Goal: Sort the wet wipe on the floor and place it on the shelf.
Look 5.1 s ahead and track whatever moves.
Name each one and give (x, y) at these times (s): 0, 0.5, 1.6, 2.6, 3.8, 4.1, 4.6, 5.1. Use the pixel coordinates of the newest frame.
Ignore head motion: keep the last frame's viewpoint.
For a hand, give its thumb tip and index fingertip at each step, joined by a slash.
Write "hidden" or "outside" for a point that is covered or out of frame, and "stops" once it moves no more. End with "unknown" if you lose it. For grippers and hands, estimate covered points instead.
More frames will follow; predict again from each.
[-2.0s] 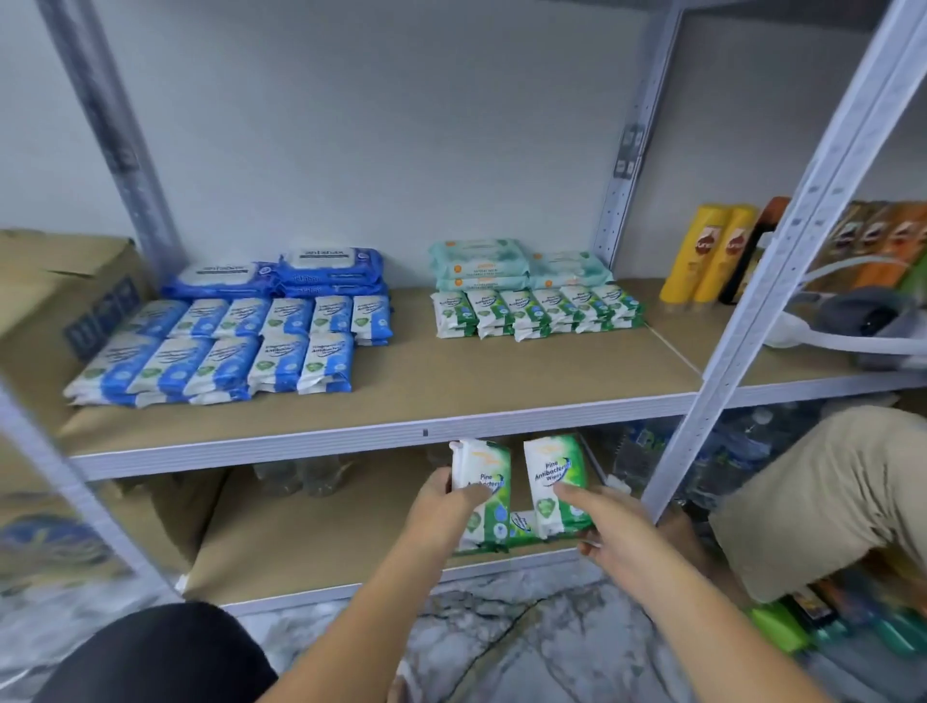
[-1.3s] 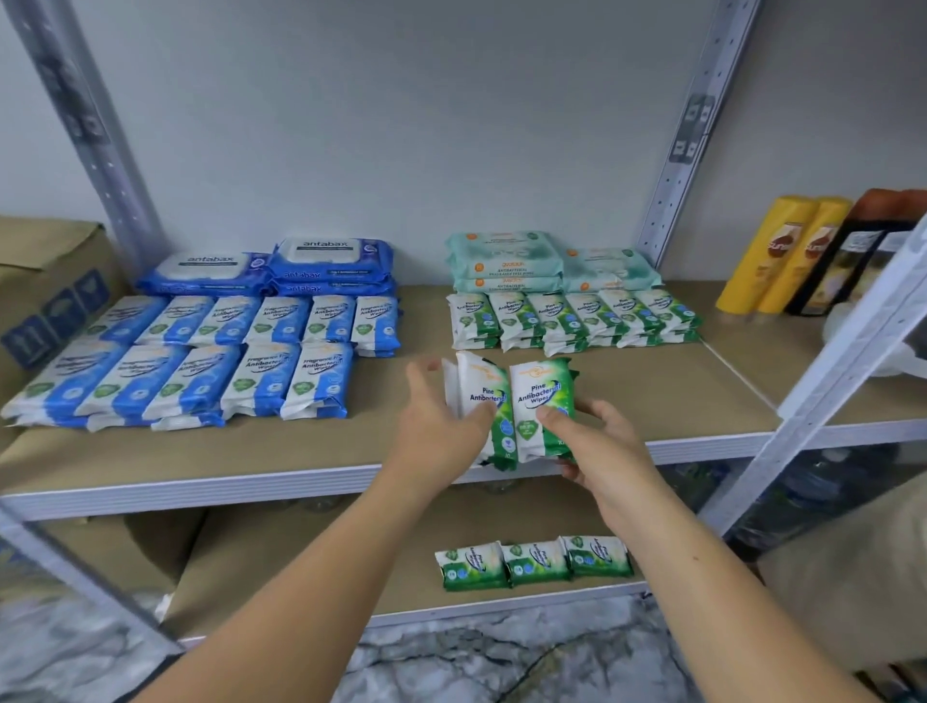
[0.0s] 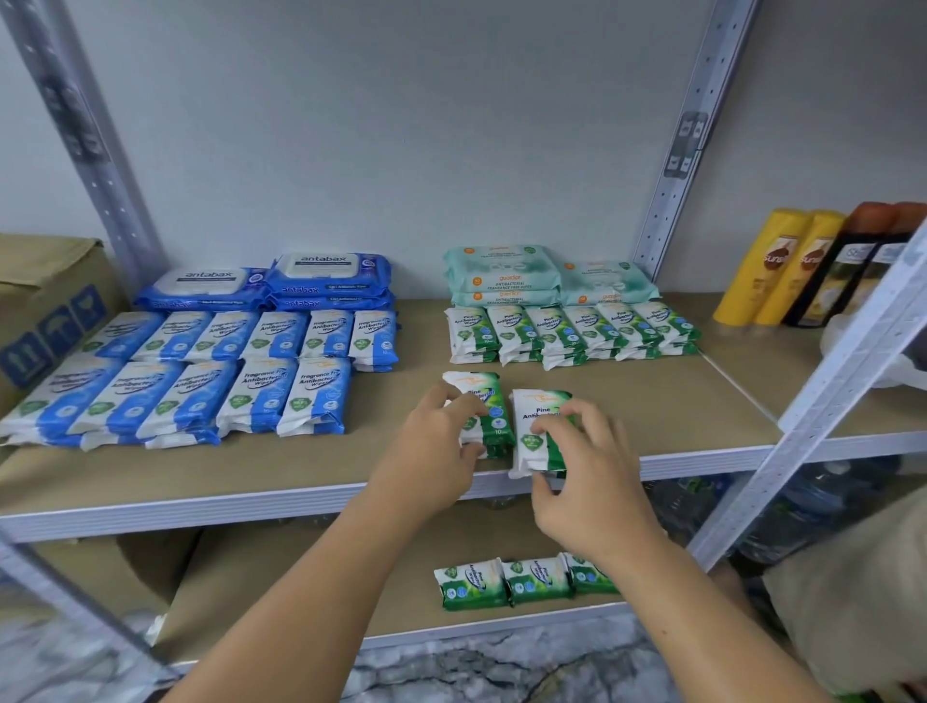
green and white wet wipe packs: (479, 412) (486, 386) (488, 378) (479, 383) stops
green and white wet wipe packs: (542, 431) (541, 407) (534, 380) stops
green and white wet wipe packs: (471, 584) (471, 584) (471, 584) (471, 584) (459, 577) (455, 594) (516, 640) (672, 573)
green and white wet wipe packs: (536, 578) (536, 578) (536, 578) (536, 578) (496, 586) (489, 603) (585, 623) (753, 548)
left hand: (478, 443)/(484, 409) (483, 410)/(488, 385) (485, 415)/(485, 370) (454, 586)/(459, 560) (447, 585)/(440, 579) (456, 612)/(445, 608) (526, 661)/(507, 653) (678, 589)/(654, 572)
right hand: (534, 484)/(532, 434) (559, 444)/(539, 411) (546, 407)/(544, 372) (565, 596)/(555, 590) (496, 580)/(506, 591) (487, 591)/(492, 604) (575, 603)/(583, 611) (746, 522)/(744, 525)

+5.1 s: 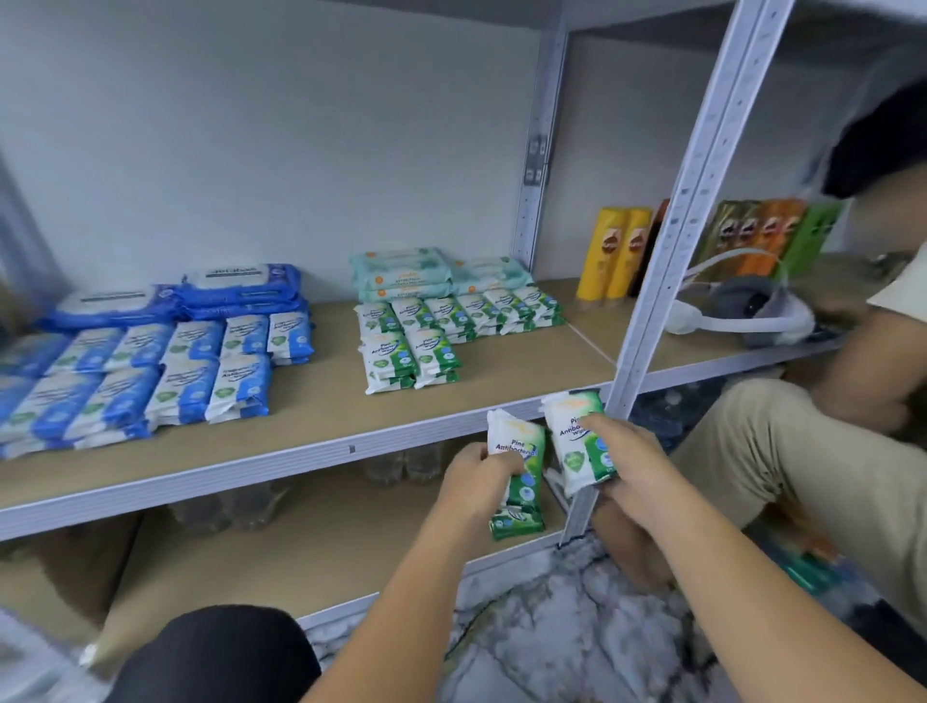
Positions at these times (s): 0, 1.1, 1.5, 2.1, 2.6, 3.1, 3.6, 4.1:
green and white wet wipe packs: (517, 455) (510, 358) (510, 357) (505, 347) stops
green and white wet wipe packs: (579, 439) (549, 362) (551, 359) (546, 345) (539, 336) stops
left hand: (525, 469)/(517, 467) (522, 349)/(490, 341) (525, 365)/(508, 348) (515, 365)/(516, 340) (511, 362)/(513, 333) (502, 383)/(507, 357) (418, 502)/(417, 501) (419, 517)/(404, 498)
right hand: (575, 423)/(577, 428) (560, 342)/(548, 334) (553, 367)/(544, 353) (567, 369)/(544, 351) (556, 360)/(535, 338) (572, 397)/(560, 362) (553, 499)/(545, 497) (510, 509)/(512, 535)

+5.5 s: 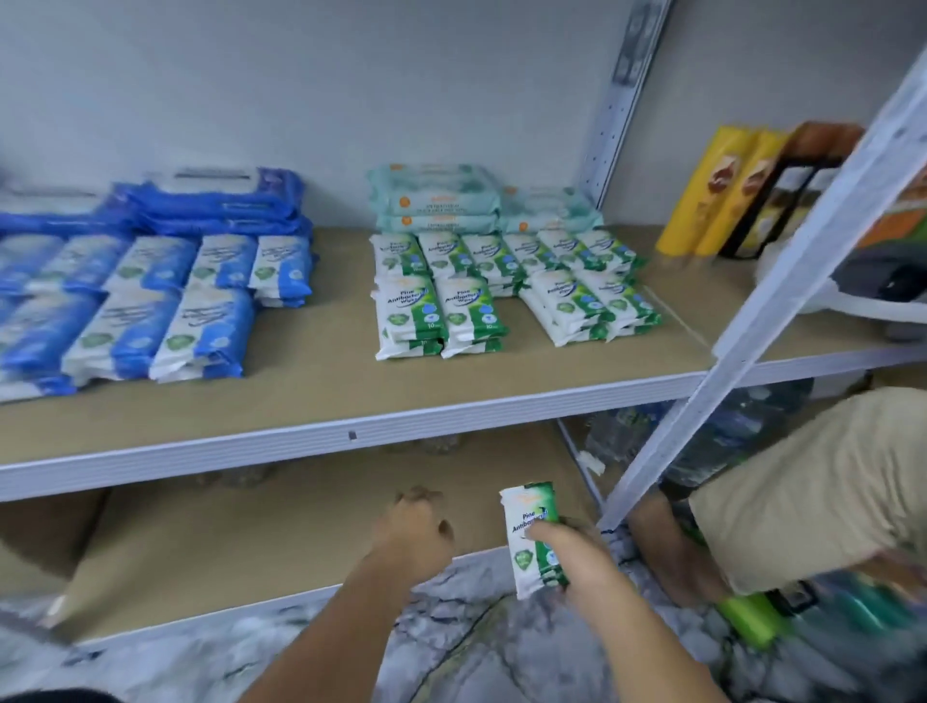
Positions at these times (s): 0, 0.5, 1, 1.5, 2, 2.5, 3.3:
green and white wet wipe packs: (533, 538) (578, 416) (547, 361) (548, 359) (553, 359) (533, 336) (519, 309)
left hand: (442, 522)/(442, 506) (434, 402)/(458, 377) (442, 364)/(449, 313) (444, 366)/(448, 310) (454, 359)/(456, 297) (467, 348)/(458, 305) (472, 352)/(459, 298)
right hand: (524, 540)/(530, 535) (566, 414)/(581, 389) (540, 348)/(552, 332) (551, 353)/(543, 332) (574, 400)/(549, 357) (553, 371)/(532, 335) (532, 343)/(515, 311)

